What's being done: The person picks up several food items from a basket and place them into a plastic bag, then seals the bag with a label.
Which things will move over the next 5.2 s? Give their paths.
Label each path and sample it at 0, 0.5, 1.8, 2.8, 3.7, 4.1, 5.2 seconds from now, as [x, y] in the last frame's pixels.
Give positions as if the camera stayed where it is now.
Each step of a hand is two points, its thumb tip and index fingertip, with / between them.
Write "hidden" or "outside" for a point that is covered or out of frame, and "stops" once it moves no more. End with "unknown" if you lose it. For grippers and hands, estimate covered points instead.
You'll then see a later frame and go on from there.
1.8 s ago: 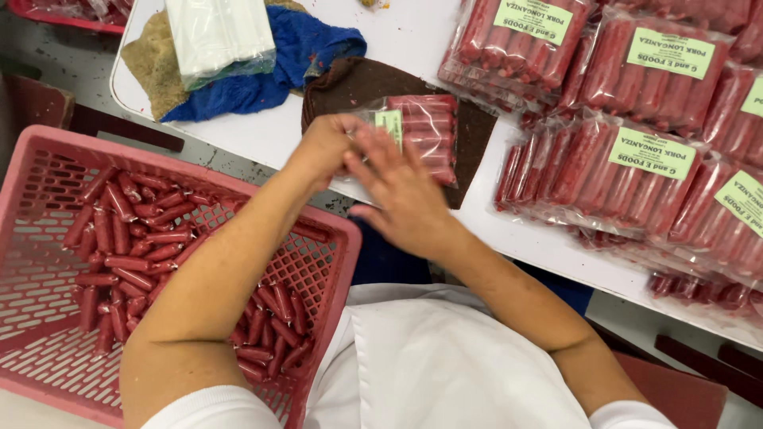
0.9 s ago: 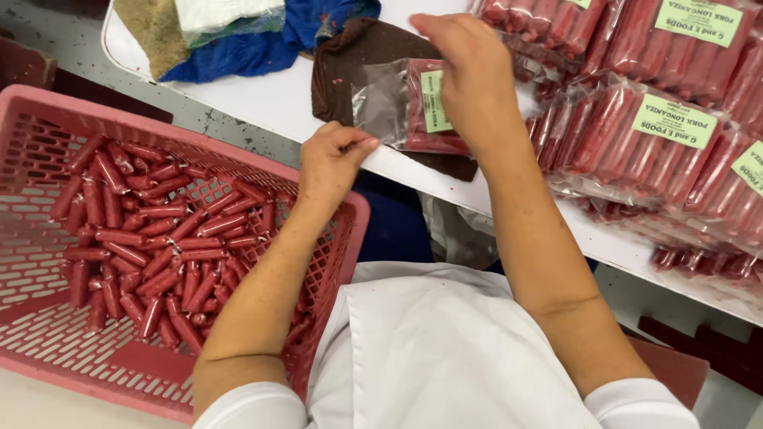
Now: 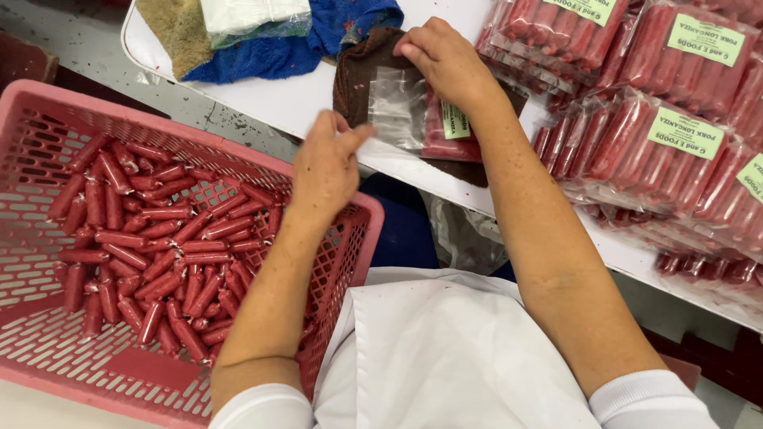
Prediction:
labeled pack of red sausages: [439, 116] [437, 117] [425, 138] [424, 126] [433, 103] [471, 24] outside
left hand: [356, 144]/[375, 127] [345, 142]/[371, 106] [409, 146]/[412, 135] [389, 134]/[374, 100] [420, 136]/[410, 105] [518, 19]/[505, 10] [261, 32]/[255, 9]
right hand: [405, 50]/[397, 54] [411, 49]/[401, 55] [466, 156]/[482, 128] [466, 140]/[490, 100] [461, 124]/[523, 66] [454, 163]/[482, 111] [455, 163]/[455, 138]

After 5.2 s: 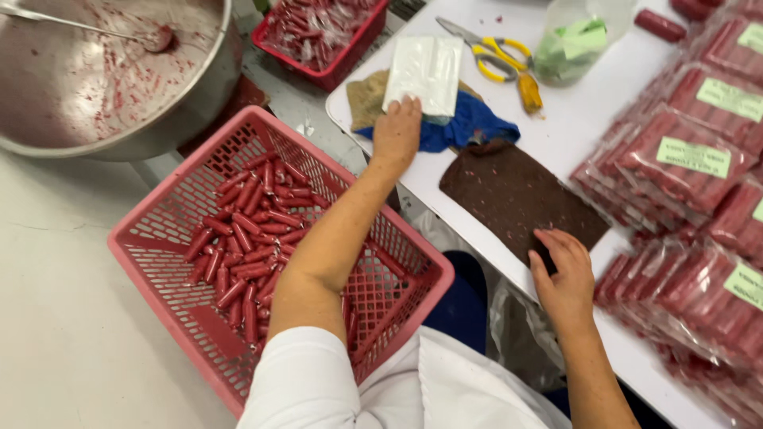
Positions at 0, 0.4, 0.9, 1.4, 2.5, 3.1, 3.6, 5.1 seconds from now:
clear plastic bag: [424, 77] [424, 83] [539, 235] [556, 220] [527, 207] [529, 196] [536, 191] [543, 200]
left hand: [415, 119]/[417, 105] [430, 127]/[422, 125] [456, 214]/[507, 197] [534, 213]/[517, 225] [455, 269]/[452, 238] [341, 280]/[355, 259] [357, 240]/[349, 225] [407, 282]/[400, 274]
right hand: [531, 254]/[538, 233] [529, 258]/[540, 233] [548, 262]/[604, 198] [577, 213]/[596, 194] [555, 253]/[547, 252] [543, 244]/[530, 220] [539, 241]/[532, 218] [545, 244]/[532, 225]

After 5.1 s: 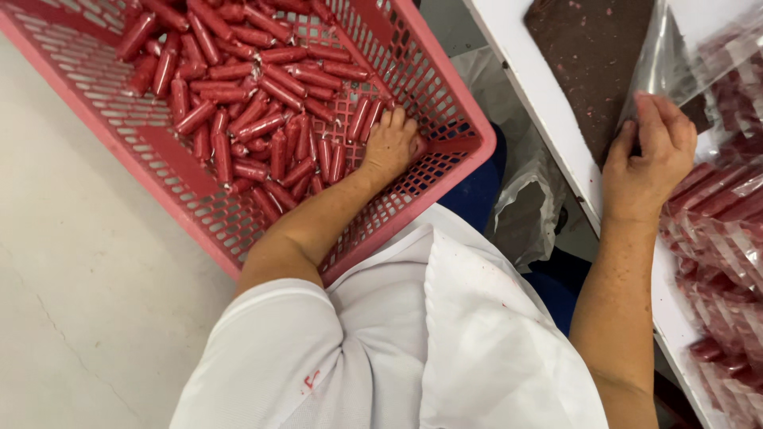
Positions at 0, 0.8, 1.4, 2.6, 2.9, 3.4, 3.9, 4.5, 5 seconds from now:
clear plastic bag: [680, 57] [669, 57] [672, 57] [668, 52] [698, 37] [668, 44] [656, 83] [689, 96] [687, 81]
bunch of red sausages: hidden hidden hidden [399, 110] [375, 115] [509, 150] [582, 138] [584, 133] [623, 117]
left hand: [417, 138]/[410, 126] [393, 128]/[393, 88] [336, 83]/[340, 63] [405, 146]/[412, 106] [375, 137]/[386, 108] [482, 173]/[533, 130] [559, 158]/[607, 128] [573, 161]/[608, 112] [607, 148]/[649, 86]
right hand: [639, 123]/[642, 94] [638, 123]/[634, 96] [639, 122]/[634, 95] [636, 122]/[624, 100] [646, 127]/[658, 87] [624, 125]/[614, 106] [611, 163]/[632, 91] [607, 171]/[628, 84] [605, 144]/[634, 78]

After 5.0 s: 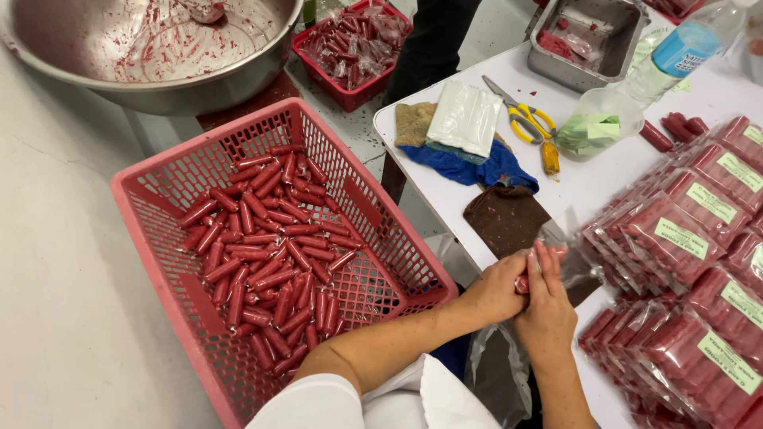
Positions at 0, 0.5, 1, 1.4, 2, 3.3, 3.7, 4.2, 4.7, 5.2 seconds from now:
clear plastic bag: [560, 253] [543, 251] [541, 240] [538, 238] [524, 238] [528, 251] stops
bunch of red sausages: [533, 273] [539, 261] [544, 239] [544, 239] [529, 238] [536, 247] stops
red sausage: hidden hidden hidden hidden hidden [314, 245] [311, 260] [454, 267] [455, 263] [358, 276]
left hand: [529, 292]/[541, 255] [511, 265]/[533, 217] [509, 264]/[535, 229] [529, 248]/[536, 239] [531, 262]/[537, 247] [317, 242]/[323, 248] [316, 266]/[320, 236] [445, 274]/[450, 258] [436, 269]/[443, 254] [344, 276]/[355, 273]
right hand: [530, 292]/[530, 250] [515, 295]/[515, 247] [562, 276]/[572, 253] [567, 267]/[585, 245] [550, 257]/[560, 237] [558, 269]/[563, 232] stops

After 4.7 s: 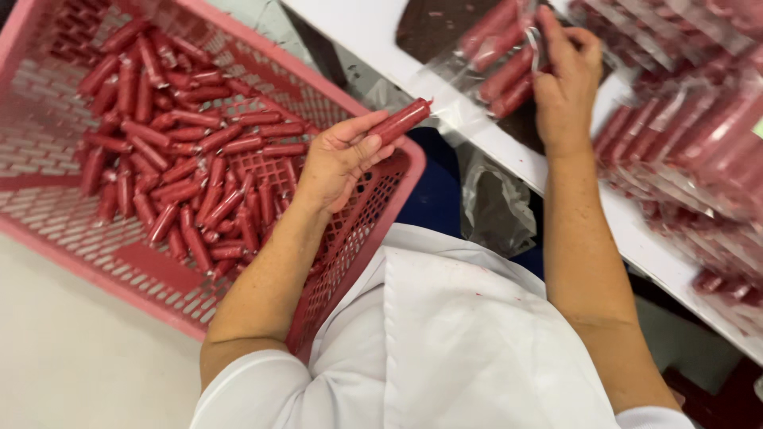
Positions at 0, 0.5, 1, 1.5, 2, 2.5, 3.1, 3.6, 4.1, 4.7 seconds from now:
clear plastic bag: [486, 64] [496, 63] [492, 64] [494, 63] [510, 51] [524, 41] [513, 60] [512, 58] [527, 48] [517, 51]
bunch of red sausages: [501, 55] [511, 54] [507, 55] [506, 53] [519, 46] [535, 37] [523, 52] [522, 46] [531, 39] [537, 36]
red sausage: [398, 124] [307, 163] [257, 104] stops
red sausage: hidden hidden [293, 125] [471, 87] [487, 69] [533, 38] [524, 50] [524, 44] [534, 35] [538, 37]
left hand: [375, 142]/[381, 114] [292, 169]/[304, 159] [299, 137]/[294, 120] [466, 98]/[460, 81] [463, 91]/[457, 87] [460, 44]/[451, 29] [463, 115]/[450, 125] [447, 115]/[438, 123] [545, 92]/[526, 60] [464, 58]/outside
right hand: [541, 75]/[549, 11] [549, 76]/[552, 10] [544, 78]/[552, 13] [541, 77]/[554, 11] [554, 61]/outside [459, 105]/[464, 34] [474, 121]/[473, 75] [498, 119]/[513, 69] [508, 135]/[511, 129] [545, 63]/[561, 28]

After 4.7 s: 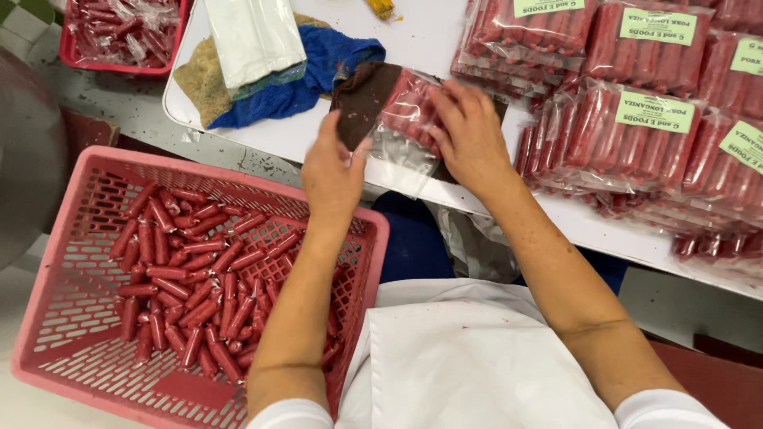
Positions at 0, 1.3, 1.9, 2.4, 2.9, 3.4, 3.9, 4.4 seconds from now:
bunch of red sausages: [417, 111] [432, 123] stops
light green paper label: hidden hidden outside outside [458, 166] [427, 162] [395, 183] [319, 118]
left hand: [372, 144]/[342, 112] [355, 130]/[306, 74] outside outside [401, 156]/[406, 130] [233, 118]/[179, 82] [389, 198]/[383, 188] [320, 129]/[316, 126]
right hand: [432, 126]/[430, 101] [402, 171]/[420, 91] [413, 140]/[415, 94] [427, 129]/[428, 99] [454, 160]/[453, 135] [428, 158]/[437, 127] [394, 190]/[405, 140] [396, 157]/[417, 75]

